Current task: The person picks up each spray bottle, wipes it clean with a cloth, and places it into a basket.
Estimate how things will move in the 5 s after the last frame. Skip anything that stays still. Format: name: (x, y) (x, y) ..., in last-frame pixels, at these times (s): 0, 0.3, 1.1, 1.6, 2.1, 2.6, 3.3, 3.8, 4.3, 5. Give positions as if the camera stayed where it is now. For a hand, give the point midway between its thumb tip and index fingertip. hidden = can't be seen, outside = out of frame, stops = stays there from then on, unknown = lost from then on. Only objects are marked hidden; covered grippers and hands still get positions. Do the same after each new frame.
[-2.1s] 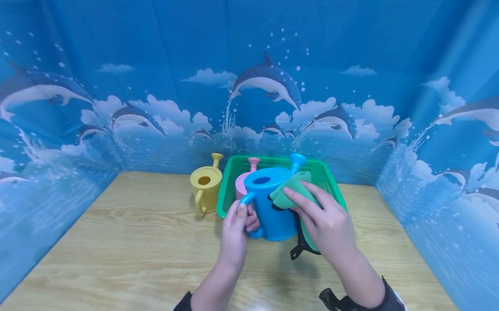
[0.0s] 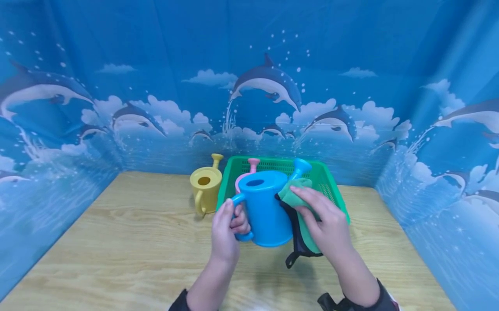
blue watering can: (267, 209) (260, 205) (259, 202) (269, 208) (262, 204) (262, 203) (269, 207) (261, 202) stops
green cloth with black trim: (302, 217) (298, 225) (300, 231) (307, 215) (302, 227) (304, 234) (311, 208) (303, 223) (307, 230) (309, 209)
left hand: (232, 207) (224, 203) (220, 204) (232, 210) (222, 207) (219, 207) (227, 211) (217, 206) stops
right hand: (293, 197) (287, 209) (291, 207) (299, 183) (293, 198) (296, 205) (307, 179) (294, 196) (299, 201) (307, 181)

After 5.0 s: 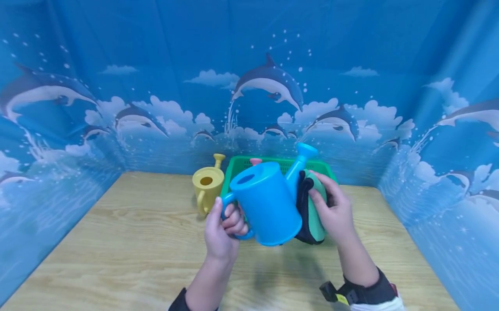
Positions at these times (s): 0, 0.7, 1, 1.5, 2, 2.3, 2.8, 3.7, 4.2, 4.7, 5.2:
blue watering can: (267, 203) (261, 201) (261, 200) (259, 200) (261, 201) (261, 201) (262, 202) (264, 193) (260, 189) (263, 194) (266, 197)
green cloth with black trim: (311, 209) (307, 231) (310, 236) (321, 228) (328, 225) (331, 224) (334, 224) (340, 222) (342, 221) (344, 221) (343, 229)
left hand: (221, 208) (216, 206) (216, 206) (220, 206) (223, 206) (227, 209) (233, 211) (251, 214) (257, 218) (259, 223) (263, 230)
right hand: (309, 181) (300, 205) (304, 209) (323, 203) (336, 198) (339, 198) (344, 196) (352, 196) (355, 196) (357, 195) (354, 213)

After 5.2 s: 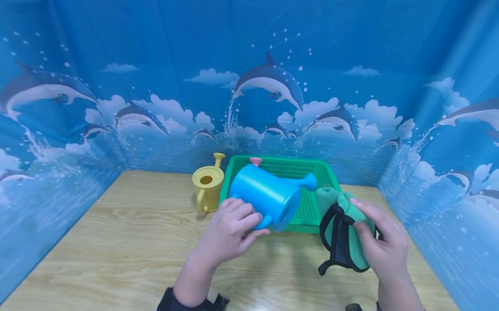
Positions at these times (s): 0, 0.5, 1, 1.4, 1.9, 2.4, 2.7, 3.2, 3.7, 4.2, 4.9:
blue watering can: (266, 196) (266, 197) (264, 201) (262, 201) (269, 212) (273, 223) (263, 205) (266, 207) (275, 215) (269, 211) (279, 216)
green cloth with black trim: (343, 228) (332, 222) (316, 188) (312, 192) (301, 186) (293, 183) (305, 189) (299, 195) (273, 182) (281, 191) (294, 196)
left hand: (263, 229) (266, 231) (272, 238) (275, 238) (281, 242) (281, 243) (277, 243) (278, 243) (280, 246) (272, 241) (281, 250)
right hand: (353, 212) (331, 210) (290, 200) (279, 206) (266, 198) (254, 202) (272, 210) (287, 207) (266, 188) (278, 191) (290, 194)

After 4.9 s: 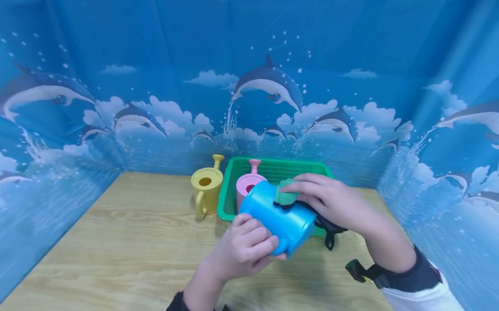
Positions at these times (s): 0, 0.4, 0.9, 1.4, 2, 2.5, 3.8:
green cloth with black trim: (293, 198) (292, 197) (293, 199) (314, 212) (290, 191) (305, 205) (307, 204)
left hand: (280, 252) (287, 261) (279, 251) (275, 247) (282, 255) (276, 249) (285, 261)
right hand: (289, 196) (278, 186) (288, 194) (298, 197) (274, 180) (281, 185) (281, 185)

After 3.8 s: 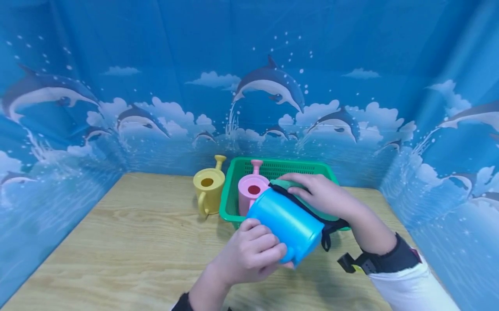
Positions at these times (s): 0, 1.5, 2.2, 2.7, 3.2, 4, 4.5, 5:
blue watering can: (286, 225) (289, 230) (269, 211) (258, 203) (247, 197) (241, 188) (240, 188) (245, 192)
green cloth with black trim: (309, 205) (312, 203) (336, 192) (341, 200) (340, 214) (335, 224) (337, 227) (340, 228)
left hand: (287, 261) (292, 265) (272, 242) (261, 229) (247, 211) (225, 193) stops
right hand: (283, 185) (291, 180) (327, 160) (336, 169) (336, 184) (330, 196) (332, 198) (334, 199)

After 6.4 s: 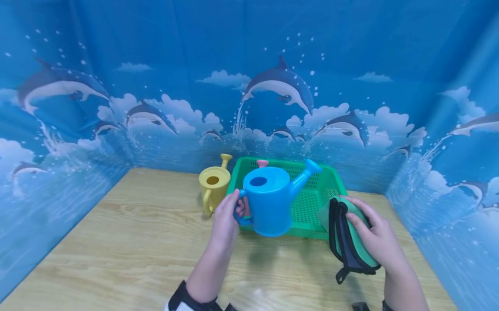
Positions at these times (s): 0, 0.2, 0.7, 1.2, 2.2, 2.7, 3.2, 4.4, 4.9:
blue watering can: (270, 201) (275, 205) (278, 199) (287, 194) (295, 191) (294, 195) stops
left hand: (238, 197) (242, 199) (249, 199) (266, 196) (293, 195) (298, 199) (299, 210) (298, 217) (296, 220)

